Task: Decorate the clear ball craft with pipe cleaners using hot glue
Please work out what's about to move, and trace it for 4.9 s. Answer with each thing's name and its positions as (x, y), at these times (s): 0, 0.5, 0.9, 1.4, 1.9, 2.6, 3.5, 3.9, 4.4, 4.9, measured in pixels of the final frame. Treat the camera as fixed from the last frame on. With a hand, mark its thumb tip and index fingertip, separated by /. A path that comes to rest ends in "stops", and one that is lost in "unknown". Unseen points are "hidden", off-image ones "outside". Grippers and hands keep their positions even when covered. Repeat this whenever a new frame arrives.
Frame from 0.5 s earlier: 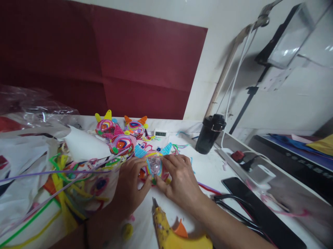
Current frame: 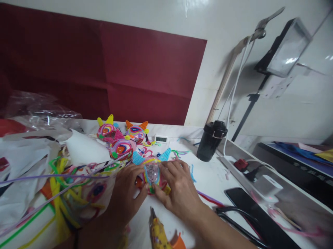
left hand: (143, 181)/(145, 172) (143, 182)/(146, 174) (143, 184)/(147, 177) (141, 188)/(147, 180) (142, 187)/(147, 178) (147, 186)/(148, 180) (146, 180)/(148, 174) (146, 179)/(149, 172) (146, 178)/(147, 172) (144, 178)/(147, 171)
right hand: (154, 183)/(155, 170) (156, 184)/(156, 173) (156, 184)/(155, 174) (157, 184)/(156, 172) (157, 186)/(157, 172) (157, 190)/(156, 172) (156, 183)/(158, 167) stops

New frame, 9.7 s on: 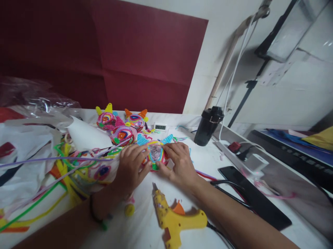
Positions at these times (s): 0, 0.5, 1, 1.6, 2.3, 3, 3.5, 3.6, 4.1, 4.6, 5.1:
clear ball craft with blue horns: (155, 152) (155, 152) (156, 152) (156, 152) (155, 152) (153, 152) (154, 154) (154, 155) (154, 158) (155, 159) (155, 162)
left hand: (148, 161)/(150, 154) (149, 160)/(150, 153) (149, 160)/(150, 152) (149, 160)/(150, 150) (137, 147)/(139, 141) (142, 151)/(138, 147) (145, 151)/(140, 142) (144, 151)/(140, 143) (144, 153)/(138, 147) (141, 150)/(136, 144) (130, 145)/(128, 142)
right hand: (158, 162)/(160, 148) (158, 161)/(161, 146) (161, 158)/(163, 145) (164, 155)/(163, 149) (181, 137)/(178, 142) (165, 145)/(165, 147) (165, 150)/(173, 147) (166, 151)/(174, 148) (167, 152)/(174, 150) (169, 149)/(176, 152) (181, 141)/(179, 144)

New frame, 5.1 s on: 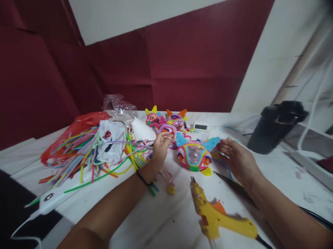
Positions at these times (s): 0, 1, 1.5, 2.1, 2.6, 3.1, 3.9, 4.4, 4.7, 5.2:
left hand: (172, 137)/(170, 135) (184, 157)/(181, 146) unknown
right hand: (225, 140)/(222, 143) (210, 158)/(212, 150) (209, 158)/(209, 153) (209, 157)/(208, 150) (226, 171)/(229, 171) (252, 194)/(238, 179) (271, 201)/(248, 189) (260, 210)/(251, 209) (239, 213)/(233, 216) (236, 207)/(227, 207)

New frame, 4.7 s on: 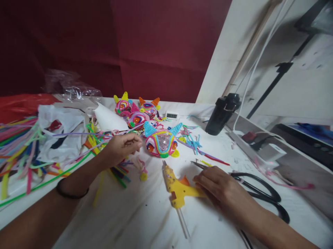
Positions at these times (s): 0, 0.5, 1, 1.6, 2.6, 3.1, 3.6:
yellow pipe cleaner coil: (144, 176) (144, 176) (144, 176) (143, 175) (139, 158) (137, 151) (138, 150)
yellow pipe cleaner coil: (175, 154) (175, 154) (175, 154) (175, 154) (175, 154) (175, 151) (185, 138)
left hand: (141, 144)/(140, 148) (143, 168)/(143, 170) (135, 155)/(138, 157) (144, 178)/(141, 177) unknown
right hand: (199, 183)/(194, 188) (197, 180)/(190, 182) (200, 178)/(193, 182) (198, 179)/(191, 183) (191, 158)/(184, 158) (177, 153)/(176, 152) (187, 139)/(184, 137)

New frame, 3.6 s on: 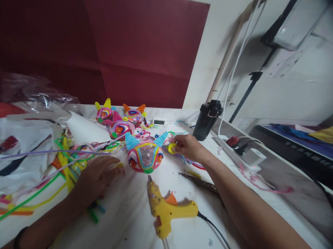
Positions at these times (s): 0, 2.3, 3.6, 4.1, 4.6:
yellow pipe cleaner coil: (172, 148) (165, 167) stops
left hand: (119, 168)/(119, 163) outside outside unknown

